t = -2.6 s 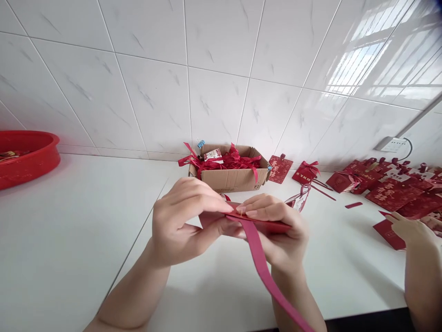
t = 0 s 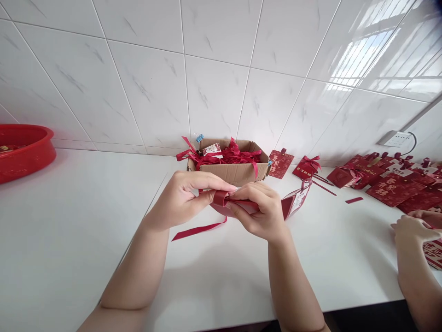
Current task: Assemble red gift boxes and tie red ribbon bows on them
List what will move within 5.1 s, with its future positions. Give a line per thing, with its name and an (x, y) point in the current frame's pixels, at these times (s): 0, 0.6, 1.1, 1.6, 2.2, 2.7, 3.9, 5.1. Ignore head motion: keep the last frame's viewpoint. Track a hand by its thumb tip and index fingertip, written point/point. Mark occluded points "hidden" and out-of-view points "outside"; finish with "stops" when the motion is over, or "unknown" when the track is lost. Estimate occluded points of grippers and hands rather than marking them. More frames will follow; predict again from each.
plain red gift box: (235, 207) (239, 201) (234, 194) (240, 196) (233, 202) (232, 204) (212, 251) (215, 253)
red strap handle with flower-shaped end: (220, 197) (224, 205) (227, 212) (233, 202) (234, 177) (234, 173) (223, 210) (227, 210)
left hand: (216, 193)/(236, 192) (216, 203)/(239, 182) (227, 200)/(236, 199) (227, 192)/(234, 197) (223, 182)/(227, 184) (225, 181)/(230, 181) (210, 226)/(219, 219) (206, 227)/(212, 218)
right hand: (228, 203)/(232, 205) (237, 199)/(235, 200) (237, 203)/(238, 209) (241, 198)/(241, 202) (233, 189)/(236, 188) (233, 184)/(240, 172) (223, 214)/(222, 210) (233, 217)/(226, 211)

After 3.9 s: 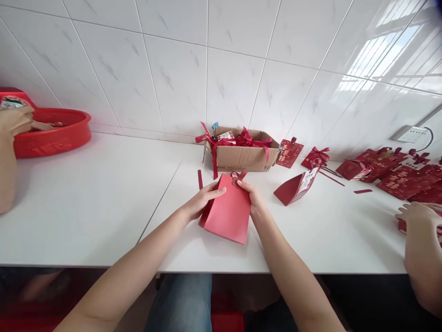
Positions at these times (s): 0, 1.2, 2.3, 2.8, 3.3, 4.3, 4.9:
plain red gift box: (227, 210) (230, 208) (229, 211) (231, 214) (229, 216) (233, 211) (233, 188)
red strap handle with flower-shaped end: (237, 178) (242, 175) (240, 175) (244, 179) (243, 178) (239, 177) (230, 192)
left hand: (227, 185)/(233, 185) (224, 186)/(228, 183) (220, 186)/(230, 191) (225, 189)/(234, 193) (223, 189)/(232, 195) (224, 191)/(227, 185) (225, 195)/(226, 191)
right hand: (237, 182)/(235, 181) (247, 180)/(240, 177) (260, 176)/(236, 178) unknown

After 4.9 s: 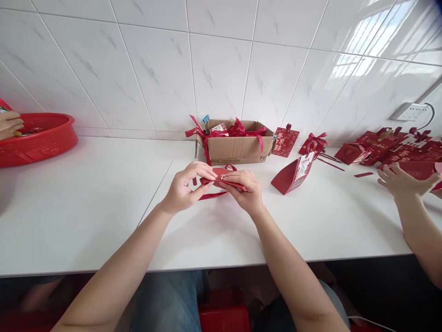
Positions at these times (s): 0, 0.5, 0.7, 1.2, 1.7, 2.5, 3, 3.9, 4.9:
left hand: (214, 185)/(215, 182) (205, 188)/(209, 192) (203, 193)/(207, 194) (207, 188)/(213, 187) (208, 187)/(212, 190) (210, 188)/(211, 191) (209, 190)/(209, 195) stops
right hand: (222, 185)/(221, 183) (219, 186)/(212, 186) (219, 187)/(212, 188) (219, 187)/(211, 190) (220, 186)/(216, 191) (216, 188)/(213, 189) (217, 190)/(210, 193) (214, 192)/(211, 194) (215, 193)/(214, 195)

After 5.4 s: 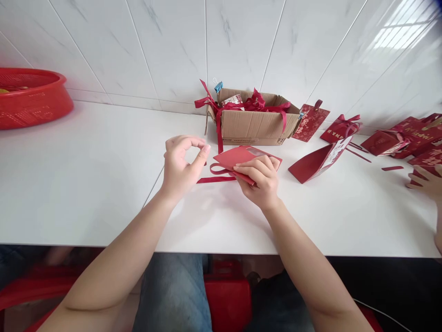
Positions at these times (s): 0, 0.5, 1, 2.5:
plain red gift box: (244, 160) (238, 158) (241, 158) (269, 156)
red strap handle with flower-shaped end: hidden (218, 156) (218, 154) (202, 151)
left hand: (207, 147)/(206, 152) (236, 167)/(232, 161) (225, 164)/(228, 168) (198, 159)/(201, 166)
right hand: (236, 168)/(236, 171) (237, 169)/(231, 160) (237, 170)/(228, 157) (290, 148)/(295, 141)

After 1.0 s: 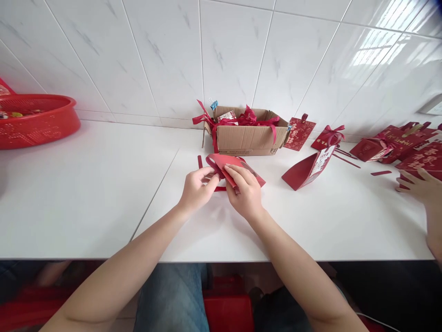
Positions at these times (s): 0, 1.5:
plain red gift box: (235, 169) (260, 166)
red strap handle with flower-shaped end: (213, 166) (199, 163)
left hand: (220, 175)/(223, 178) (196, 170)/(199, 177)
right hand: (232, 180)/(222, 168) (277, 158)/(281, 152)

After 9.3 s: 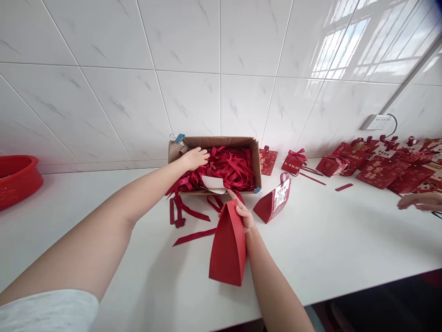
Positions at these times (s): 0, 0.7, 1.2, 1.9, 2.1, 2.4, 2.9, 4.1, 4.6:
plain red gift box: (228, 247) (229, 246) (221, 227) (204, 254) (202, 261) (194, 254) stops
pile of red ribbons: (222, 168) (210, 161) stops
white illustrated wedding card: (213, 183) (216, 174) (148, 225) (180, 249) (176, 272) (157, 288) (137, 315) (135, 317) (137, 314)
left hand: (199, 163)/(208, 163) (214, 173)/(216, 175) (162, 192)/(176, 185) (189, 213)/(192, 210) (193, 215)/(199, 220) (173, 210)/(191, 208) (187, 228)/(185, 223) (188, 231)/(184, 226) (191, 230)/(182, 227)
right hand: (235, 206)/(229, 189) (237, 207)/(231, 188) (234, 202)/(229, 197) (215, 212)/(211, 209) (210, 219)/(215, 214) (204, 225)/(214, 208) (200, 230)/(207, 220) (200, 234)/(207, 224) (195, 234)/(200, 224)

